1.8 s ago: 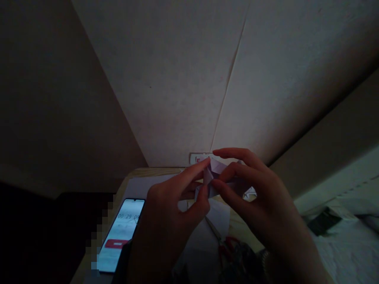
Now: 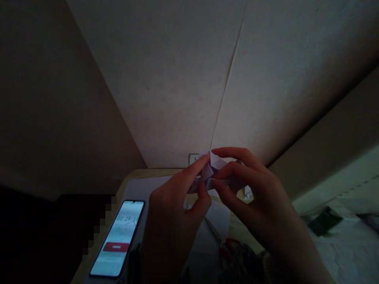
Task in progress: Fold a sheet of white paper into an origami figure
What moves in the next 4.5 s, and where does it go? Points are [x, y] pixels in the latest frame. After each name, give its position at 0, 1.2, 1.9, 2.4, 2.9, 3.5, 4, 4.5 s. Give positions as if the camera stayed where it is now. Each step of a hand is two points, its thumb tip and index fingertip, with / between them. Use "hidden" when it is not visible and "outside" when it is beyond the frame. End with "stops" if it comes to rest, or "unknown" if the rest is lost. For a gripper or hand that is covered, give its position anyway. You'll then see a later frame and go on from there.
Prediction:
left hand: [199, 184]/[209, 157] [201, 178]/[206, 162] [197, 175]/[201, 166] [197, 177]/[201, 165] [204, 179]/[204, 157] [213, 185]/[216, 168] [201, 177]/[204, 180] [205, 181]/[202, 173]
right hand: [215, 180]/[214, 190] [220, 179]/[218, 192] [220, 173]/[215, 178] [221, 176]/[219, 185] [219, 174]/[216, 185] [224, 173]/[222, 185] [218, 178]/[216, 182] [215, 178]/[213, 185]

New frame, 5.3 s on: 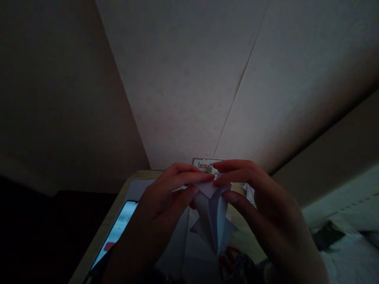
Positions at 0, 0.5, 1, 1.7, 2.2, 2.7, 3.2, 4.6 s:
folded white paper origami figure: [211, 209] [215, 201] [226, 205] [236, 218] [225, 219] [221, 201] [222, 200] [221, 197]
left hand: [197, 185]/[217, 182] [208, 183]/[208, 167] [221, 185]/[213, 177] [240, 205]/[230, 182] [230, 201]/[220, 184] [221, 183]/[217, 162] [228, 189]/[225, 179] [233, 193]/[227, 182]
right hand: [221, 189]/[214, 188] [230, 187]/[233, 200] [240, 187]/[238, 200] [239, 192]/[244, 207] [232, 198]/[244, 219] [235, 186]/[240, 201] [238, 192]/[241, 206] [234, 196]/[242, 212]

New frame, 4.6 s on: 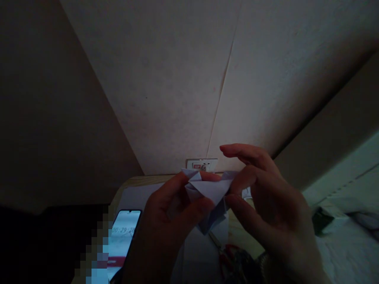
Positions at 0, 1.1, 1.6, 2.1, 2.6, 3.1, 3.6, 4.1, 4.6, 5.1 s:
folded white paper origami figure: [211, 196] [206, 187] [218, 207] [224, 217] [216, 209] [204, 199] [205, 184] [199, 183] [198, 188] [201, 187]
left hand: [222, 191]/[215, 180] [210, 185]/[210, 174] [223, 196]/[216, 183] [228, 204]/[223, 188] [223, 208]/[218, 178] [219, 210]/[195, 167] [201, 198]/[207, 180] [197, 195]/[205, 168] [203, 200]/[207, 174] [198, 195]/[209, 175]
right hand: [224, 194]/[232, 209] [214, 192]/[217, 182] [236, 211]/[227, 190] [247, 240]/[230, 203] [226, 221]/[229, 202] [219, 207]/[227, 197] [215, 190]/[222, 182] [204, 192]/[212, 192] [200, 199]/[213, 199] [198, 202]/[207, 169]

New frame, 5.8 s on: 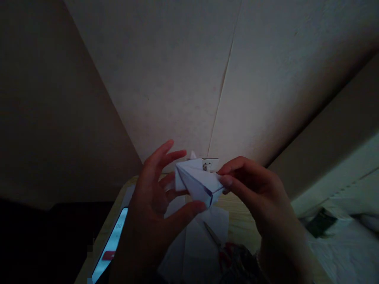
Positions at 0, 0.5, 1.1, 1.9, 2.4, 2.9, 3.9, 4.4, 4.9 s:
folded white paper origami figure: [198, 179] [208, 164] [210, 169] [211, 169] [210, 165] [212, 166] [202, 171] [210, 174] [217, 175]
left hand: [206, 192]/[174, 144] [204, 183]/[201, 169] [194, 182]/[194, 159] [193, 176]/[195, 162] [193, 173]/[197, 168] [201, 180]/[206, 178] [198, 185]/[208, 183] [209, 195]/[209, 181] [205, 191]/[211, 181]
right hand: [216, 176]/[221, 180] [224, 171]/[231, 181] [207, 187]/[222, 195] [207, 187]/[219, 187] [206, 188]/[214, 185] [213, 186]/[220, 184] [209, 189]/[220, 191] [211, 191]/[228, 195] [209, 194]/[227, 202]

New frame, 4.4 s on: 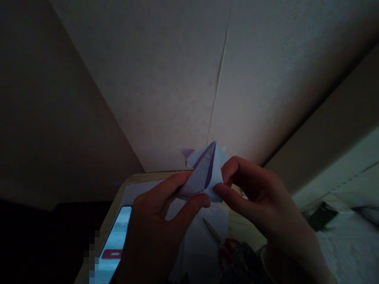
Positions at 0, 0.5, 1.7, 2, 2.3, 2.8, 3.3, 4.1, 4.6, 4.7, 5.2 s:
folded white paper origami figure: [206, 171] [214, 171] [209, 169] [207, 165] [204, 164] [202, 172] [194, 172] [201, 182] [205, 193] stops
left hand: [206, 193]/[206, 178] [202, 189]/[208, 178] [194, 179]/[210, 183] [192, 178]/[202, 169] [195, 183]/[202, 182] [190, 188]/[194, 177] [185, 175]/[173, 155] [197, 184]/[186, 154] [197, 186]/[192, 170] [200, 187]/[184, 158] [199, 184]/[181, 154]
right hand: [207, 189]/[225, 192] [204, 192]/[224, 199] [202, 185]/[221, 190] [202, 183]/[218, 185] [203, 180]/[216, 184] [217, 172]/[223, 172] [201, 185]/[210, 183] [203, 183]/[210, 187] [204, 179]/[212, 189] [207, 179]/[216, 189] [205, 187]/[214, 192]

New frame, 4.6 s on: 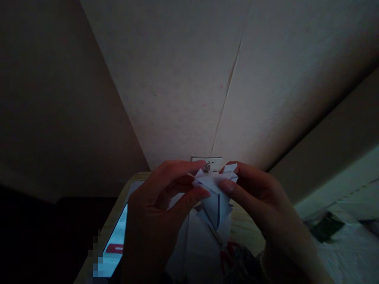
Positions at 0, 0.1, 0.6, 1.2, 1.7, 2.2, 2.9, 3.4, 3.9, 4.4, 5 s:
left hand: [207, 185]/[204, 168] [209, 185]/[197, 157] [209, 183]/[194, 153] [209, 186]/[197, 162] [209, 188]/[200, 170] [213, 189]/[204, 169] [209, 187]/[208, 170] [206, 186]/[204, 171] [211, 187]/[196, 160] [209, 188]/[202, 163] [207, 182]/[205, 180]
right hand: [214, 179]/[220, 188] [216, 179]/[224, 189] [214, 186]/[223, 191] [209, 188]/[220, 193] [216, 183]/[224, 194] [220, 183]/[232, 196] [218, 181]/[232, 197] [214, 185]/[218, 193] [210, 181]/[220, 194] [209, 184]/[220, 194] [222, 178]/[229, 188]

